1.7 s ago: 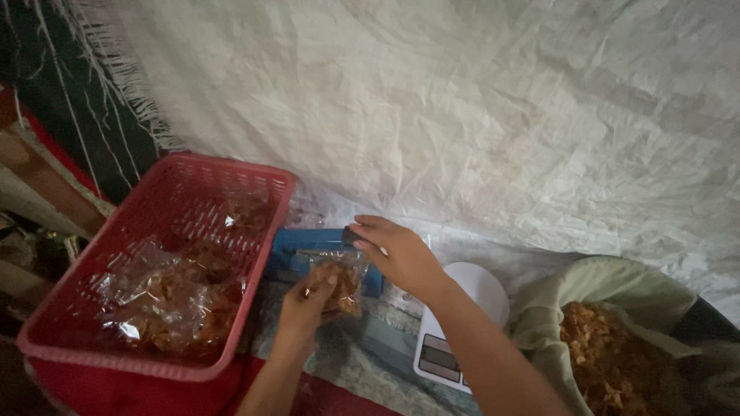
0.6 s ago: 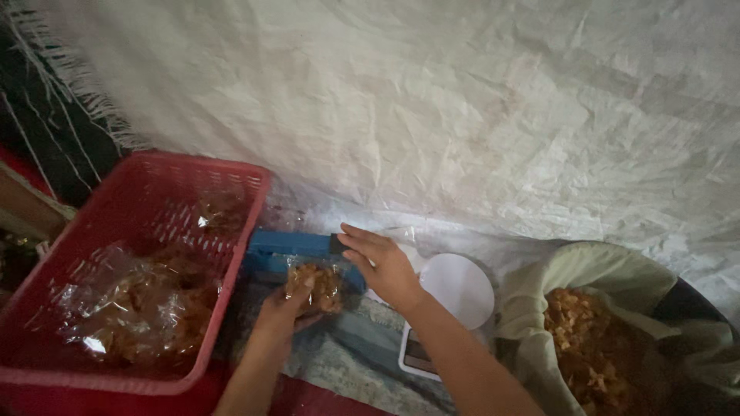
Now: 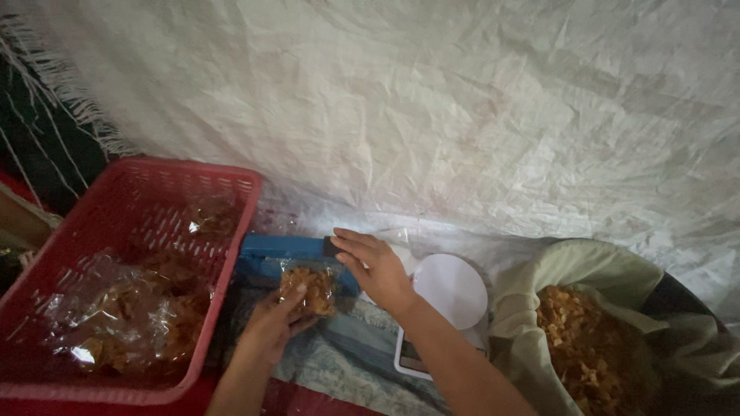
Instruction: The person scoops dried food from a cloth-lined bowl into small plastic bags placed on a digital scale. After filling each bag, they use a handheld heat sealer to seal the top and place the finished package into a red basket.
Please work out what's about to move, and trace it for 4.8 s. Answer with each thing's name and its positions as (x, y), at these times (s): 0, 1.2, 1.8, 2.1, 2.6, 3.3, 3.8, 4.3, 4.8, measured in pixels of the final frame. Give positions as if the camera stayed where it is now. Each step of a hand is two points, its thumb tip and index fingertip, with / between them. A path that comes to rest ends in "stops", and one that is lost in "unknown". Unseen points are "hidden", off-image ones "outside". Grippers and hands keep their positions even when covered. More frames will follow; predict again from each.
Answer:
clear packet filled with dried food: (308, 288) (310, 283) (349, 290) (359, 291) (354, 300) (196, 205) (227, 202) stops
small clear plastic bag: hidden hidden hidden hidden hidden hidden (398, 263) (403, 258) (424, 262)
left hand: (301, 286)/(307, 286) (301, 284)/(306, 280) (345, 306)/(344, 284) (355, 306)/(351, 284) (352, 300)/(353, 289) (203, 193)/(184, 190) (398, 293)/(400, 282) (388, 275)/(390, 269) (414, 257)/(418, 248)
right hand: (340, 257)/(333, 238) (332, 246)/(326, 228) (384, 260)/(368, 256) (388, 267)/(372, 267) (368, 281)/(361, 272) (424, 290)/(418, 280) (428, 296)/(421, 288) (403, 279)/(400, 263) (434, 279)/(428, 273)

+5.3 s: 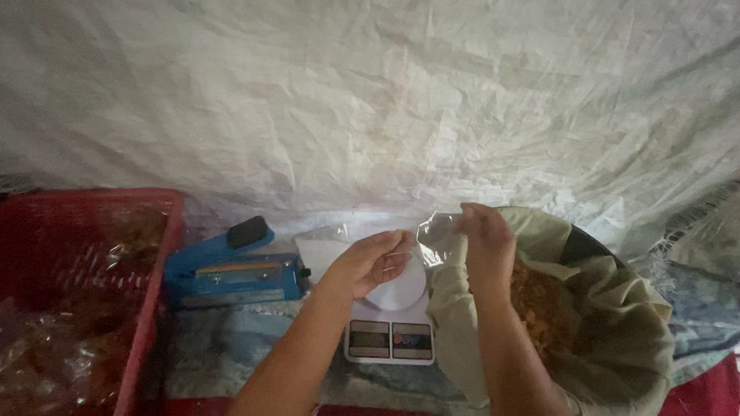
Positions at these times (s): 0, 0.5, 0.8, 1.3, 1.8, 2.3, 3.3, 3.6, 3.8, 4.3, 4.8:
small clear plastic bag: (437, 237) (425, 215) (413, 213) (405, 220) (394, 207) (387, 225) (454, 234) (441, 238) (437, 240) (430, 243) (436, 244)
left hand: (396, 234)/(406, 237) (396, 207)/(400, 218) (393, 198)/(389, 212) (379, 202)/(380, 223) (369, 205)/(361, 222) (376, 211)/(369, 230) (446, 239)/(461, 222) (424, 245)/(436, 229) (422, 248)/(433, 231) (418, 252)/(428, 232) (427, 257)/(432, 235)
right hand: (468, 215)/(466, 214) (462, 208)/(458, 204) (449, 208)/(445, 205) (442, 207)/(438, 205) (421, 209)/(448, 199) (400, 219)/(401, 215) (504, 247)/(497, 241) (479, 284)/(476, 265) (478, 280)/(474, 274) (498, 278)/(495, 276) (478, 233)/(472, 227)

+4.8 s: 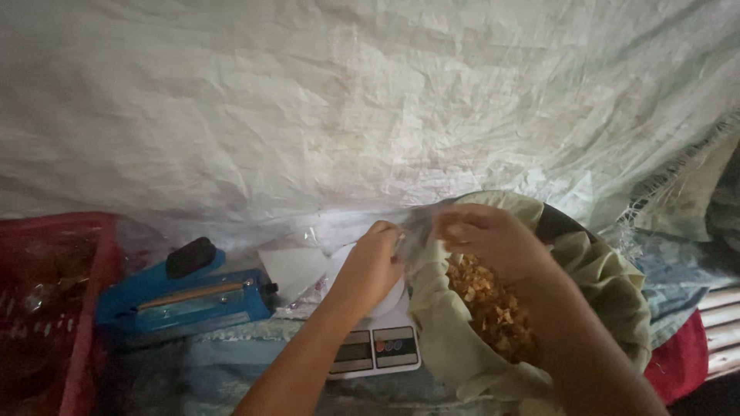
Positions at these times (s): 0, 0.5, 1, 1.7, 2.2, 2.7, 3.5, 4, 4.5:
small clear plastic bag: (406, 247) (390, 247) (386, 247) (387, 244) (384, 243) (380, 241) (401, 248) (406, 249) (407, 254)
left hand: (398, 262)/(401, 236) (393, 248)/(391, 221) (396, 245)/(382, 222) (393, 249)/(384, 217) (380, 239)/(377, 210) (374, 244)/(371, 217) (396, 260)/(394, 228) (401, 259)/(404, 230) (410, 262)/(404, 233)
right hand: (450, 230)/(443, 223) (398, 244)/(388, 228) (400, 235)/(383, 227) (398, 240)/(394, 235) (396, 231)/(386, 224) (437, 241)/(437, 231) (492, 330)/(488, 326) (504, 286)/(496, 277) (418, 243)/(414, 222)

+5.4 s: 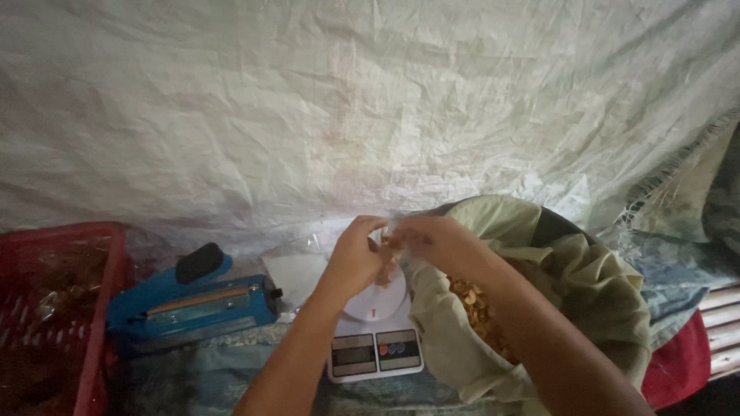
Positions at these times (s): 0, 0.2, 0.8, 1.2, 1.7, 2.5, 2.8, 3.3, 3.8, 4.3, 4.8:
small clear plastic bag: (388, 258) (399, 262) (397, 260) (393, 256) (393, 258) (399, 258) (405, 265) (397, 265) (389, 263) (386, 254) (371, 247)
left hand: (394, 247)/(391, 224) (402, 251)/(393, 224) (398, 252)/(394, 221) (396, 249)/(394, 221) (397, 252)/(394, 223) (403, 257)/(402, 227) (406, 263)/(403, 232) (402, 246)/(391, 229) (396, 244)/(387, 227) (365, 242)/(373, 226) (367, 233)/(366, 211)
right hand: (403, 248)/(391, 237) (412, 239)/(409, 236) (468, 306)/(451, 275) (479, 317)/(458, 293) (487, 328)/(483, 324) (493, 279)/(490, 268) (438, 233)/(434, 221) (402, 243)/(402, 236) (399, 236)/(397, 236) (402, 245)/(399, 246) (419, 324)/(416, 309)

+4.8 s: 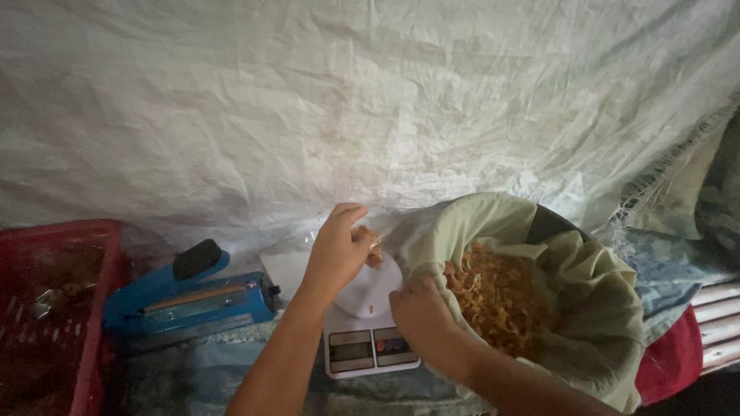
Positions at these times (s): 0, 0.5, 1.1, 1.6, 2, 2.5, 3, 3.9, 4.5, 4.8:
small clear plastic bag: (369, 245) (364, 243) (367, 248) (369, 250) (381, 259) (386, 262) (381, 262) (380, 273) (383, 271) (385, 269)
left hand: (366, 231)/(364, 209) (363, 228)/(363, 209) (365, 232)/(363, 212) (368, 234)/(369, 216) (378, 242)/(380, 220) (395, 267)/(383, 232) (367, 239)/(364, 230) (374, 293)/(379, 289) (374, 276)/(373, 275) (380, 256)/(378, 259)
right hand: (416, 321)/(412, 307) (406, 308)/(393, 291) (386, 341)/(372, 315) (457, 283)/(450, 279) (472, 297)/(467, 294) (387, 246)/(389, 238) (408, 255)/(405, 253) (411, 292)/(396, 288) (477, 255)/(478, 257) (465, 258)/(466, 266)

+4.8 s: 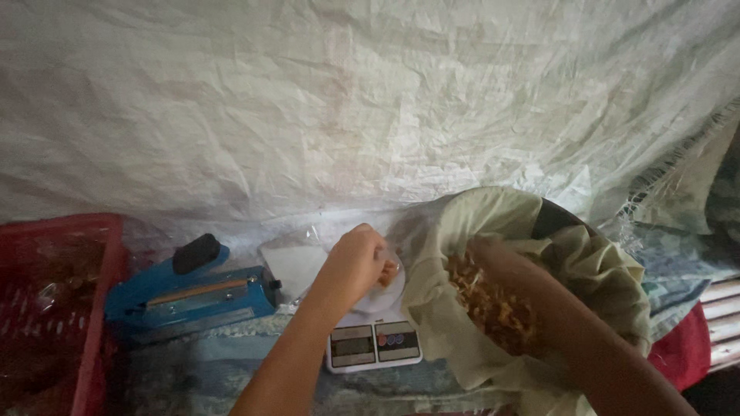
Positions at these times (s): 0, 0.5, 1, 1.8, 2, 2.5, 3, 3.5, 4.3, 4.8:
small clear plastic bag: (386, 267) (379, 269) (380, 270) (373, 270) (373, 269) (376, 252) (383, 273) (381, 271) (389, 276) (371, 267)
left hand: (381, 253)/(379, 257) (378, 256)/(386, 242) (373, 262)/(379, 248) (371, 261)/(370, 249) (367, 262)/(370, 249) (362, 248)/(369, 247) (387, 285)/(395, 282) (383, 254)/(386, 250) (382, 291)/(382, 283) (360, 269)/(365, 265)
right hand: (470, 256)/(471, 264) (482, 264)/(477, 260) (488, 244)/(486, 243) (390, 260)/(371, 245) (407, 267)/(377, 255) (414, 256)/(403, 250) (480, 259)/(479, 272) (485, 283)/(486, 281) (428, 286)/(420, 278) (391, 280)/(373, 266)

